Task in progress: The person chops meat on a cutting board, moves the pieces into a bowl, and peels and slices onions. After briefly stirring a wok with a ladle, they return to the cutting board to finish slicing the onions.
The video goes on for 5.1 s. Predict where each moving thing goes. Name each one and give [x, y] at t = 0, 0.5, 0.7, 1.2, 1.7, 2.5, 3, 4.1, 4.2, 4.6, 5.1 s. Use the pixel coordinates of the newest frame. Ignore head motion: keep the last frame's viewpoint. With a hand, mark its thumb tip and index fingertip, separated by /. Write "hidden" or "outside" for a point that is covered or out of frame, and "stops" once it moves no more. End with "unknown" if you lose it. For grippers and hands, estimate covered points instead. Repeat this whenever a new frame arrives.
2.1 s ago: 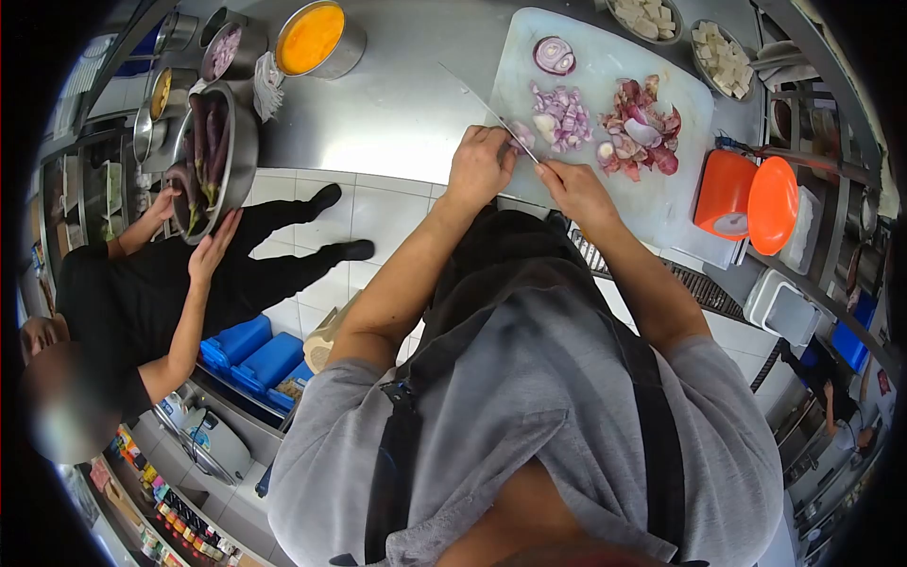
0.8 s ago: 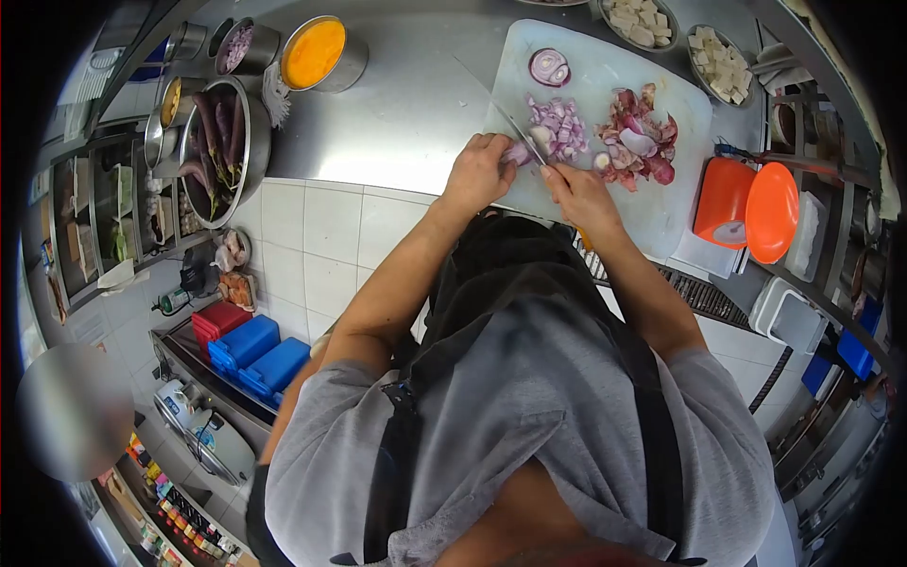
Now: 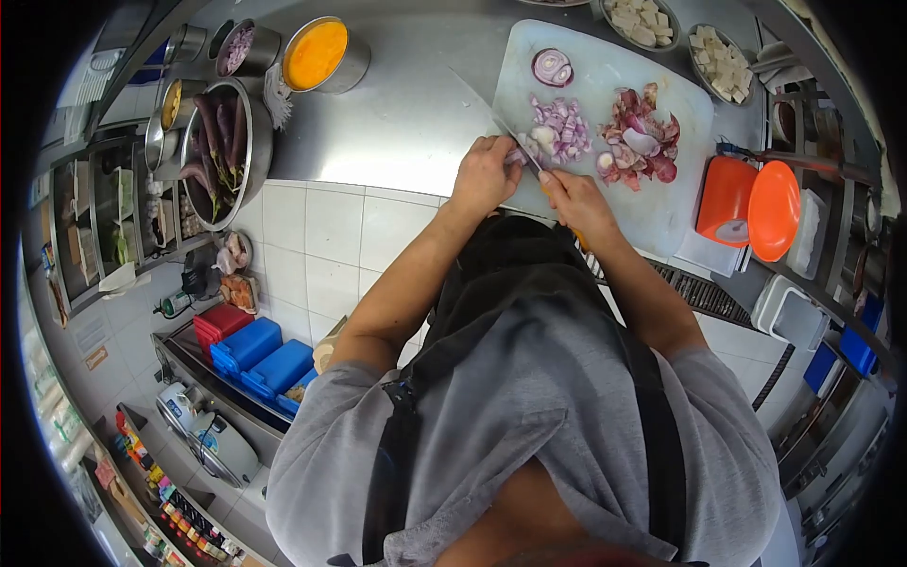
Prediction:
knife with yellow handle: [519, 143] [530, 141] [526, 145] [544, 143] [556, 160] [542, 162] [531, 162] [516, 158] [520, 157] [547, 145] [544, 145]
pale onion wedge: [544, 137] [544, 137] [544, 137] [544, 137] [543, 114] [519, 150] stops
left hand: [516, 162]/[512, 147] [520, 158]/[517, 143] [518, 158]/[519, 142] [529, 139]/[532, 125] [543, 127]/[545, 102] [519, 158]/[516, 138] [520, 158]/[522, 131] [507, 158]/[502, 142] [505, 157]/[501, 142] [509, 148]/[511, 128] [508, 161]/[506, 139]
right hand: [543, 172]/[544, 186] [552, 167]/[555, 178] [549, 170]/[554, 176] [562, 174]/[560, 183] [571, 181]/[573, 191] [570, 195]/[571, 200] [552, 191]/[555, 191] [545, 191]/[548, 189] [548, 192]/[548, 181] [562, 180]/[563, 185] [564, 183]/[564, 187]

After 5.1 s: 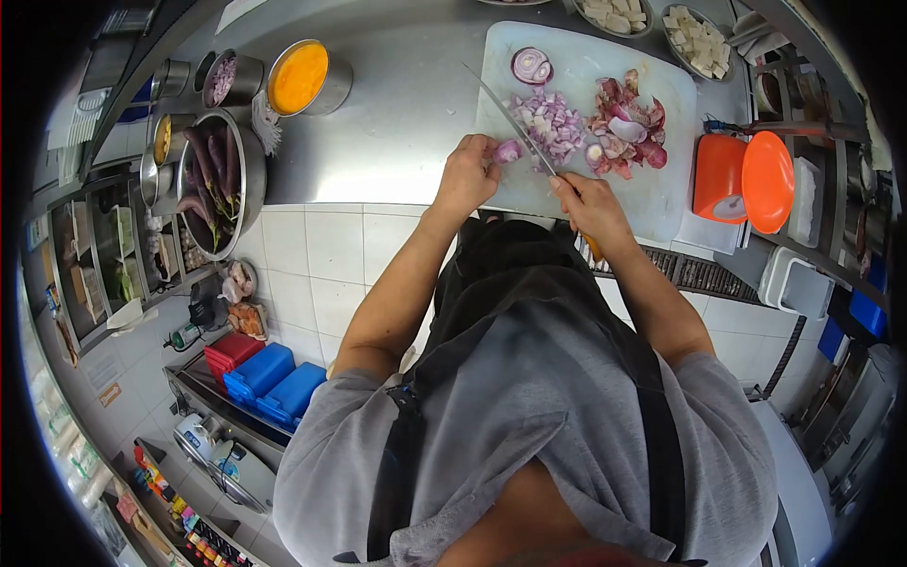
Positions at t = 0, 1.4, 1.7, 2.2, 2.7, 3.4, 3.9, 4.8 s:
knife with yellow handle: [531, 143] [524, 138] [523, 141] [516, 142] [524, 139] [544, 155] [612, 213] [651, 179]
pile of onion peels: [626, 126] [626, 126] [626, 126] [626, 126] [626, 126] [626, 126] [626, 126] [658, 117]
left hand: [498, 164]/[494, 142] [513, 157]/[508, 139] [509, 156]/[505, 140] [507, 156]/[506, 143] [508, 155]/[506, 141] [568, 180]/[573, 153] [550, 162]/[543, 128] [597, 148]/[596, 137]
right hand: [555, 179]/[556, 183] [546, 166]/[547, 184] [545, 166]/[548, 173] [537, 168]/[538, 174] [542, 170]/[544, 182] [590, 199]/[595, 170] [655, 272]/[660, 251] [657, 250]/[666, 234]

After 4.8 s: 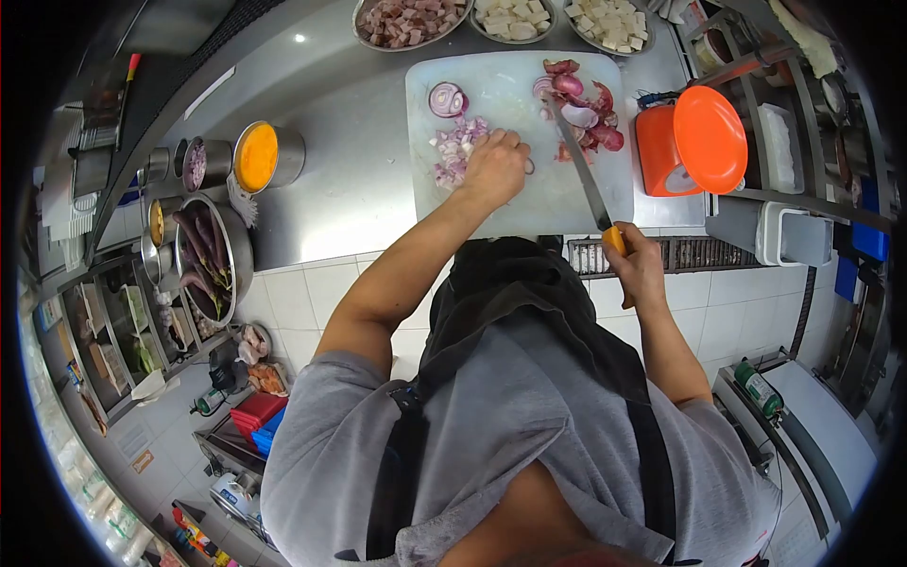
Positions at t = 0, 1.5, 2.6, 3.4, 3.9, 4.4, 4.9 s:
knife with yellow handle: [584, 174] [480, 177] [445, 179] [446, 174] [443, 172] [442, 177] [442, 183]
red onion half: [446, 99] [423, 181] [433, 182] stops
left hand: [525, 160]/[522, 150] [440, 183]/[412, 168] [437, 190]/[425, 172] [434, 185]/[426, 170] stops
right hand: [606, 244]/[613, 225] [523, 201]/[516, 183] [472, 191]/[482, 194] [475, 197]/[482, 193] [469, 189]/[478, 187] [472, 201]/[478, 195] [477, 204]/[486, 202]

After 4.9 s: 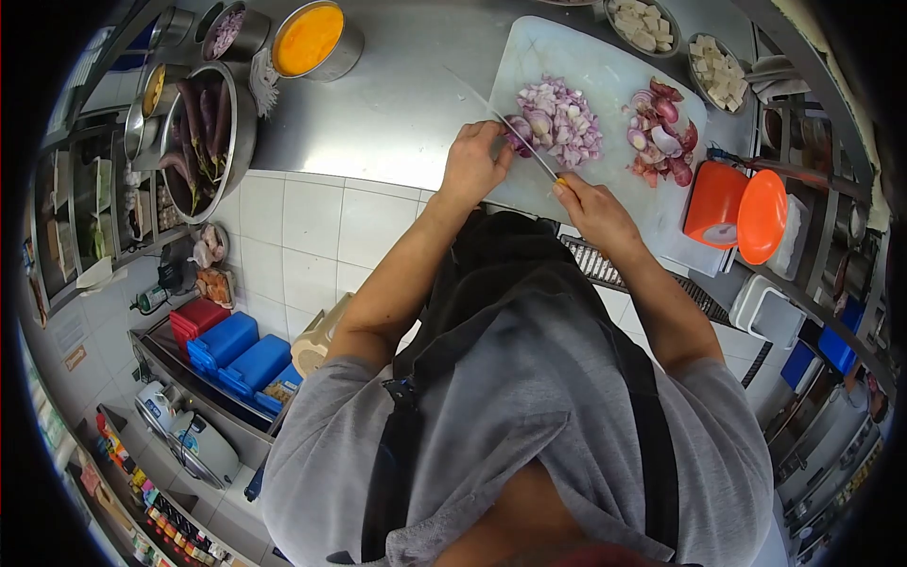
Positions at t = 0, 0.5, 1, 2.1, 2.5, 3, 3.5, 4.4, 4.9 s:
knife with yellow handle: [527, 146] [515, 142] [544, 138] [520, 142] [543, 134] [542, 132] [534, 140] [549, 163] [539, 183]
red onion half: [516, 135] [517, 132] [518, 152] [517, 153] [531, 146] [528, 143] [526, 145] hidden hidden
left hand: [508, 141]/[504, 126] [504, 143]/[502, 126] [512, 164]/[515, 138] [515, 162]/[513, 139] [538, 154]/[532, 128] [521, 153]/[524, 132] [523, 152]/[523, 131] [557, 96]/[569, 91] [546, 123]/[562, 112]
right hand: [559, 183]/[562, 183] [545, 179]/[546, 170] [566, 181]/[567, 183] [543, 174]/[546, 179] [564, 168]/[566, 175] [564, 169]/[567, 174] [558, 171]/[561, 174] [566, 187]/[564, 190] [561, 205]/[560, 205]

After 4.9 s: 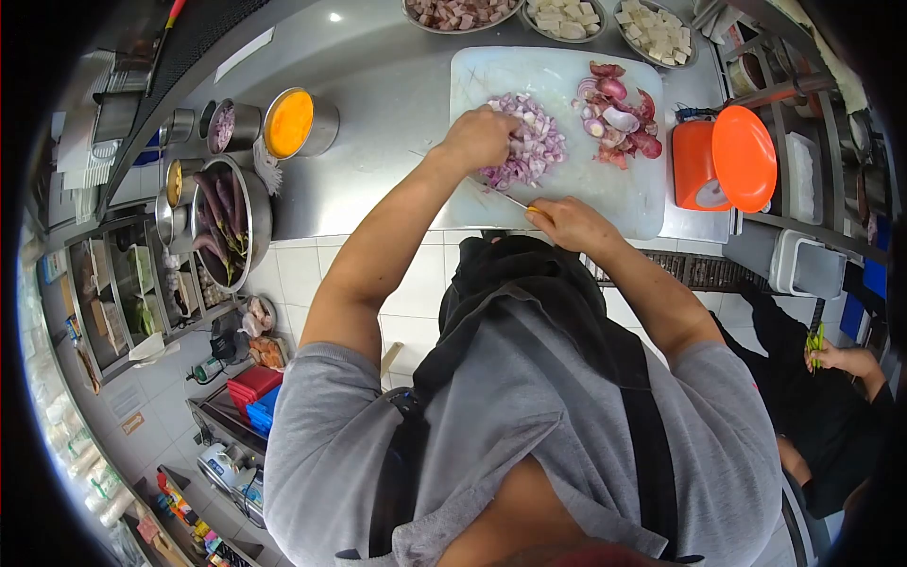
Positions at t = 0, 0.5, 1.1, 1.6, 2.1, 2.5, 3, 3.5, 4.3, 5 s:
knife with yellow handle: [507, 198] [517, 157] [504, 176] [483, 162] [491, 170] [491, 165] [500, 153] [490, 163] [504, 157] [490, 160]
left hand: [499, 142]/[513, 127] [479, 176]/[489, 158] [474, 173]/[470, 158] [474, 170]/[468, 159] [472, 171]/[468, 161] [471, 171]/[467, 157] [485, 183]/[477, 165] [484, 181]/[477, 164] [499, 168]/[490, 153] [487, 176]/[482, 158]
right hand: [531, 213]/[535, 213] [540, 178]/[544, 190] [538, 204]/[544, 203] [511, 184]/[520, 186] [517, 192]/[525, 192] [517, 192]/[518, 186] [525, 178]/[530, 181] [513, 184]/[519, 183] [527, 179]/[532, 186] [514, 182]/[521, 181]

